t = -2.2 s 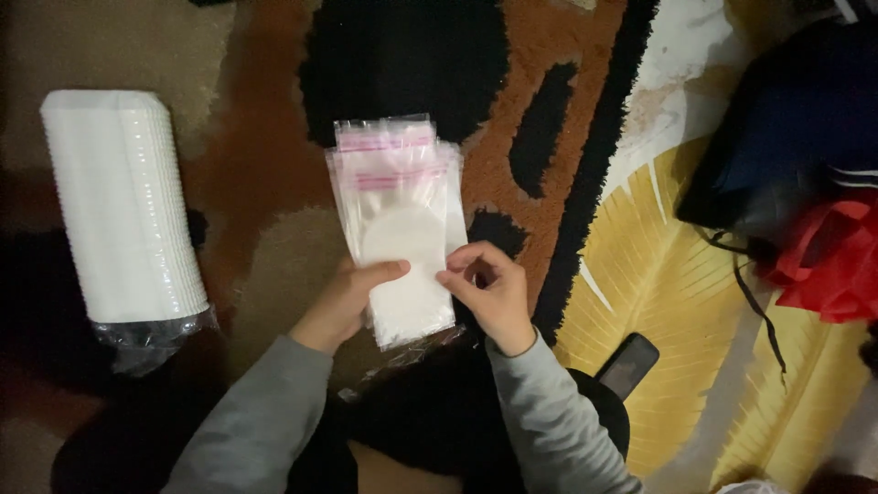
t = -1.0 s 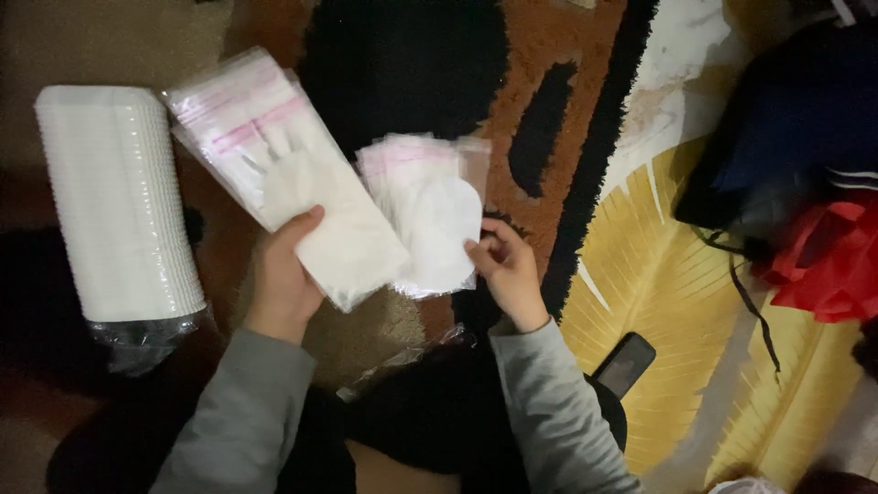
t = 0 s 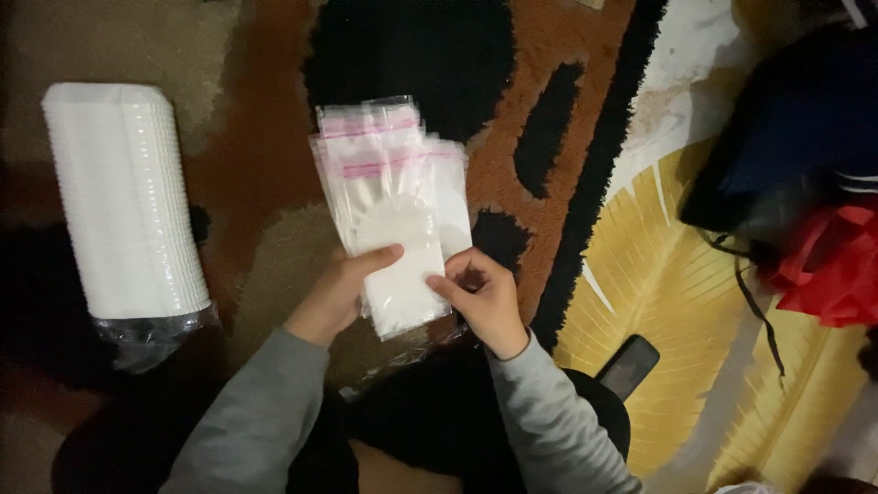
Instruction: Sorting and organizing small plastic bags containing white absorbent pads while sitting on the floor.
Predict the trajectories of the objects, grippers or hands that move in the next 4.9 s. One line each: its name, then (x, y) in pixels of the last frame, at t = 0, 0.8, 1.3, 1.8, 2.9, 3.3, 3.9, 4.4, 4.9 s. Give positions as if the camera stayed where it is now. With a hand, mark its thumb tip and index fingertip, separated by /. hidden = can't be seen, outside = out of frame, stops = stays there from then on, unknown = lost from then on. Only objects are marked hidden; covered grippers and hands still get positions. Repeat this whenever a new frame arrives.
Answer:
bundle of clear bags with white pads: (384, 220) (374, 214) (368, 212) (336, 189) (312, 196) (312, 197) (326, 195) (289, 177) (264, 173)
single clear bag with white pad: (398, 244) (444, 218) (448, 219) (455, 217) (444, 229) (448, 228) (446, 227) (441, 230) (476, 204)
left hand: (411, 243)/(405, 238) (407, 234)/(395, 230) (401, 233)/(386, 227) (372, 221)/(362, 216) (328, 237)/(332, 202) (330, 234)/(336, 198) (346, 229)/(352, 206) (331, 213)/(317, 192) (290, 201)/(290, 176)
right hand: (427, 278)/(441, 275) (456, 259)/(465, 234) (457, 260)/(466, 234) (464, 257)/(472, 232) (456, 267)/(462, 241) (458, 265)/(463, 239) (459, 268)/(463, 242) (457, 269)/(462, 245) (488, 247)/(495, 226)

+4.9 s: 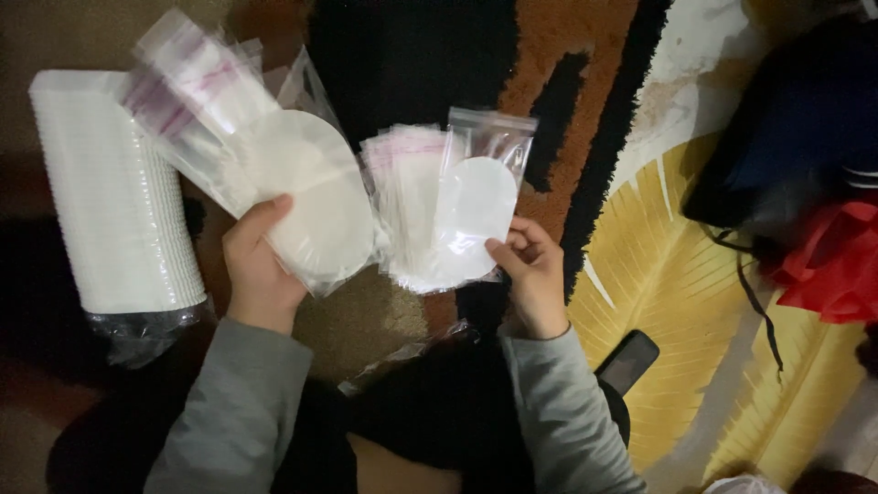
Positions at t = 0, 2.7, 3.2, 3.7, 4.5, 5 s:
bundle of clear bags with white pads: (261, 165) (558, 244) (557, 250) (558, 245) (567, 273) (551, 308)
single clear bag with white pad: (477, 198) (443, 260) stops
right hand: (489, 242)/(496, 221) (557, 255)/(558, 244) (556, 269)/(552, 254) (553, 257)/(553, 242) (559, 287)/(564, 263) (544, 322)/(553, 288)

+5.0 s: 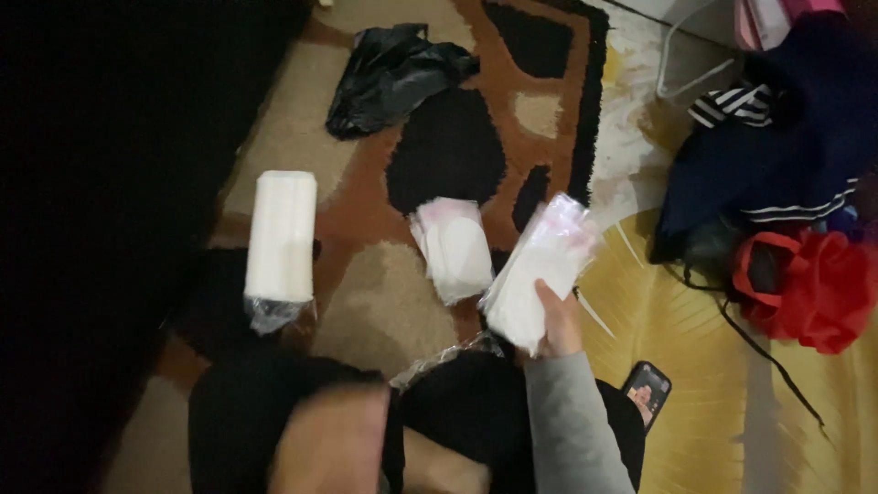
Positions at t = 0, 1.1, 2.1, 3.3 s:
bundle of clear bags with white pads: (539, 274) (426, 245) (380, 217) (428, 245)
single clear bag with white pad: hidden (435, 243) (467, 247) (470, 224)
left hand: (284, 339)/(280, 321) (433, 250)/(440, 251) (395, 221)/(388, 221) (442, 239)/(439, 249)
right hand: (532, 273)/(542, 271) (460, 261)/(467, 255) (485, 256)/(495, 250) (453, 272)/(462, 271)

